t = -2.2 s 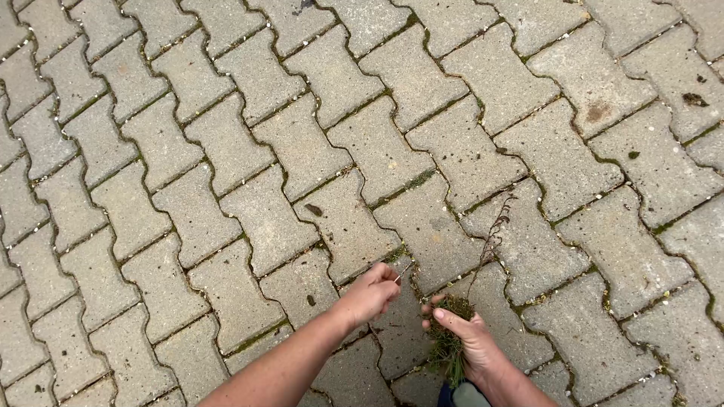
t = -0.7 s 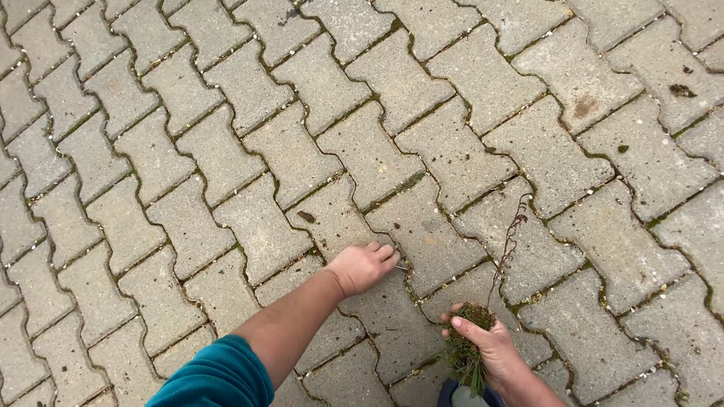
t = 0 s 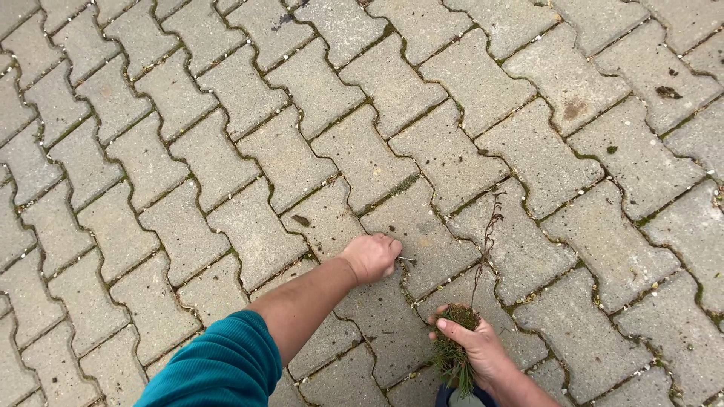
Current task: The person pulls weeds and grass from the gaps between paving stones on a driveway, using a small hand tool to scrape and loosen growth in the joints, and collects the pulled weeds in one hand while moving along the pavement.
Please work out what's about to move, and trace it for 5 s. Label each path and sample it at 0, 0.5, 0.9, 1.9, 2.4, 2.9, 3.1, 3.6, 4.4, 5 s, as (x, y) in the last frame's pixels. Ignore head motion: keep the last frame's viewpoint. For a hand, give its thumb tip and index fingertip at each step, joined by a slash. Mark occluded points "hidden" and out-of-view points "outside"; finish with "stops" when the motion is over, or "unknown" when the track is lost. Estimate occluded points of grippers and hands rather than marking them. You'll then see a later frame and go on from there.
small orange-handled metal tool: (400, 259) (392, 245) (405, 270) (387, 279) (371, 269) (378, 255) (381, 250) (388, 235) (379, 229) (394, 259)
bunch of weeds with a long brown stem: (455, 344) (454, 342) (455, 342) (448, 338) (457, 333) (457, 340) (452, 340) (468, 336) (459, 340) (456, 338)
left hand: (387, 260)/(389, 263) (384, 253)/(393, 250) (388, 264)/(389, 271) (381, 290)/(387, 284) (363, 271)/(365, 264) (373, 272)/(380, 279) (374, 269)/(376, 265) (373, 251)/(390, 233) (390, 246)/(393, 236) (399, 264)/(389, 265)
right hand: (438, 324)/(439, 310) (437, 319)/(446, 307) (438, 321)/(439, 308) (438, 310)/(478, 315) (445, 310)/(445, 301) (445, 317)/(446, 307) (439, 316)/(439, 308) (455, 310)/(456, 300) (445, 314)/(446, 304) (447, 310)/(484, 315)

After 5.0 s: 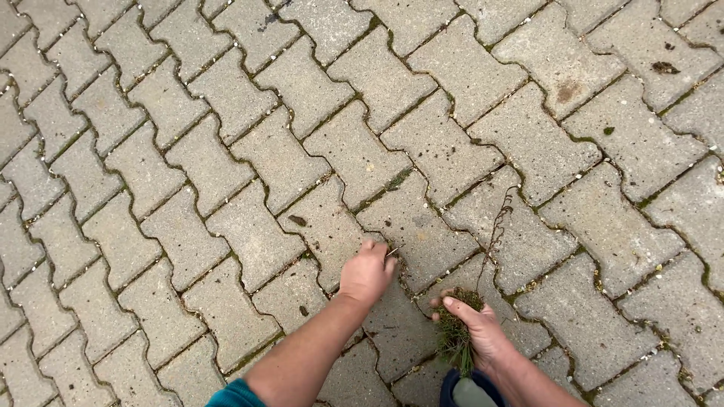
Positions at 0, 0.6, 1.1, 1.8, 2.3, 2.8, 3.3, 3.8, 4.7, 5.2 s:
small orange-handled metal tool: (391, 253) (397, 249) (401, 268) (389, 275) (406, 298) (389, 270) (357, 266) (385, 279) (422, 311) (391, 301)
bunch of weeds with a long brown stem: (457, 329) (457, 328) (449, 329) (454, 333) (440, 331) (456, 334) (456, 336) (456, 338) (439, 333) (467, 320)
left hand: (396, 258)/(387, 259) (389, 253)/(380, 250) (412, 285)/(409, 287) (371, 267)/(374, 274) (412, 305)/(410, 309) (364, 270)/(384, 264) (345, 270)/(349, 272) (365, 272)/(372, 277) (425, 318)/(428, 315) (390, 314)/(400, 319)
right hand: (445, 301)/(485, 305) (446, 298)/(471, 300) (441, 300)/(449, 301) (441, 306)/(469, 306) (432, 307)/(428, 307) (442, 311)/(482, 309) (444, 313)/(486, 313) (441, 316)/(446, 303) (428, 314)/(422, 308) (457, 298)/(500, 305)

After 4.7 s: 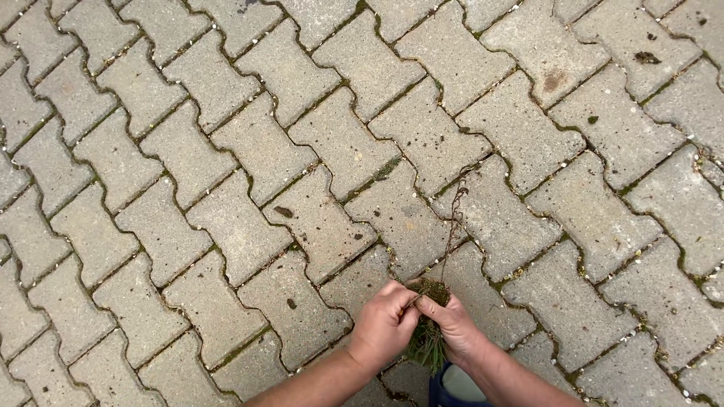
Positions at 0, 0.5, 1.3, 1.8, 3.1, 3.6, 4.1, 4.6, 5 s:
small orange-handled metal tool: (413, 300) (381, 291) (388, 304) hidden (402, 283) (372, 274) (398, 275) (404, 276) (371, 274)
bunch of weeds with a long brown stem: (429, 321) (456, 308) (461, 308) (462, 306) (469, 305) (476, 306) (463, 305) (434, 315) (454, 318)
left hand: (415, 306)/(418, 304) (380, 304)/(390, 308) (386, 300)/(398, 309) (355, 279)/(368, 285) (391, 279)/(373, 281) (351, 284)/(366, 285) (384, 272)/(383, 273) (421, 290)/(420, 292) (379, 290)/(365, 267)
right hand: (418, 302)/(412, 297) (446, 286)/(488, 293) (452, 286)/(479, 287) (455, 287)/(491, 292) (465, 285)/(499, 288) (473, 282)/(506, 287) (474, 294)/(478, 285) (432, 289)/(436, 296) (445, 298)/(485, 302)

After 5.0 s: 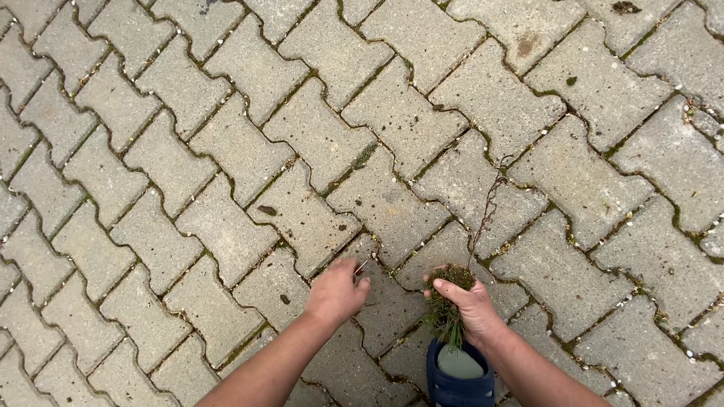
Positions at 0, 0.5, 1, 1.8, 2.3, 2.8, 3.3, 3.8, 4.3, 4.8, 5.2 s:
small orange-handled metal tool: (361, 266) (399, 267) (397, 272) (407, 282) (398, 272) (398, 273) (388, 256) (400, 211) (381, 175) hidden hidden
bunch of weeds with a long brown stem: (448, 302) (457, 301) (456, 299) (430, 312) (447, 310) (447, 304) (431, 290) (454, 264) (455, 210) (440, 205) (443, 204)
left hand: (369, 281)/(356, 259) (374, 275)/(385, 273) (387, 276)/(386, 276) (419, 296)/(415, 300) (375, 277)/(386, 275) (392, 271)/(384, 270) (406, 266)/(407, 269) (412, 231)/(417, 226) (368, 168)/(368, 170) (384, 192)/(374, 196) (384, 195)/(382, 201)
right hand: (435, 283)/(481, 282) (444, 278)/(489, 279) (445, 277)/(488, 274) (425, 291)/(416, 290) (432, 289)/(451, 280) (436, 282)/(458, 278) (431, 268)/(432, 271) (444, 244)/(485, 250) (457, 203)/(463, 191) (428, 195)/(434, 180) (430, 195)/(437, 180)

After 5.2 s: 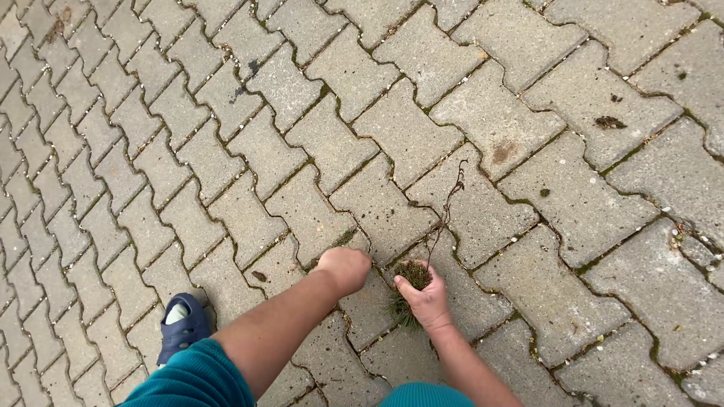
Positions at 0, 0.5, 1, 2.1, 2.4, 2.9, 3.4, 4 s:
small orange-handled metal tool: hidden hidden (365, 252) (341, 274) (289, 283) hidden hidden hidden
bunch of weeds with a long brown stem: (409, 289) (405, 288) (408, 290) (397, 297) (397, 279) (392, 281) stops
left hand: (355, 275)/(355, 279) (362, 277)/(357, 276) (362, 260)/(366, 262) (340, 289)/(351, 277) (289, 287)/(291, 294) (295, 285)/(305, 295) (282, 286)/(280, 290) (299, 289)/(298, 295)
right hand: (397, 280)/(406, 266) (394, 278)/(401, 265) (396, 283)/(405, 266) (384, 281)/(407, 273) (385, 265)/(391, 256) (379, 274)/(382, 263) (377, 276)/(382, 264) (374, 278)/(380, 265)

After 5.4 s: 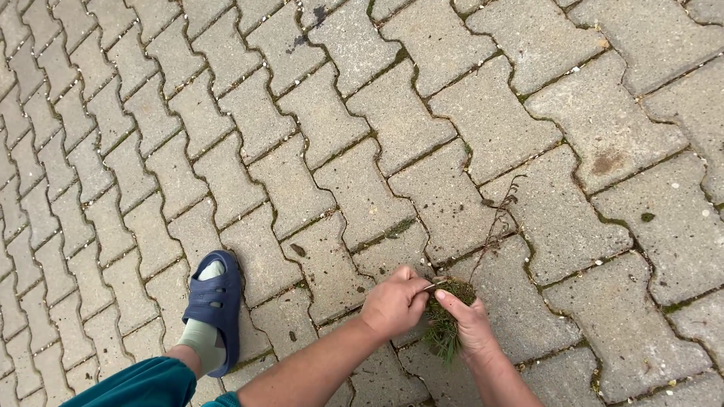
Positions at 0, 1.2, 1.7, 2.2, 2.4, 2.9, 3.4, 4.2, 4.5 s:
small orange-handled metal tool: (429, 286) (338, 235) (352, 237) (395, 259) (417, 281) (373, 240) (389, 232) (391, 200) (435, 277)
bunch of weeds with a long brown stem: (446, 317) (448, 297) (442, 299) (439, 301) (443, 311) (466, 291) (468, 293) (464, 291) (459, 293)
strip of green moss: (399, 228) (399, 228) (399, 228) (399, 228) (399, 228) (399, 228) (399, 229) (405, 188) (445, 270)
left hand: (427, 295)/(428, 295) (347, 247)/(343, 252) (357, 255)/(361, 255) (406, 274)/(402, 278) (426, 295)/(413, 293) (366, 243)/(370, 250) (388, 235)/(388, 238) (390, 210)/(389, 219) (428, 283)/(416, 287)
right hand: (437, 295)/(478, 297) (433, 288)/(442, 271) (429, 290)/(438, 271) (444, 278)/(428, 260) (449, 290)/(437, 275) (456, 272)/(466, 261) (456, 276)/(464, 266) (453, 272)/(465, 261) (489, 271)/(473, 261)

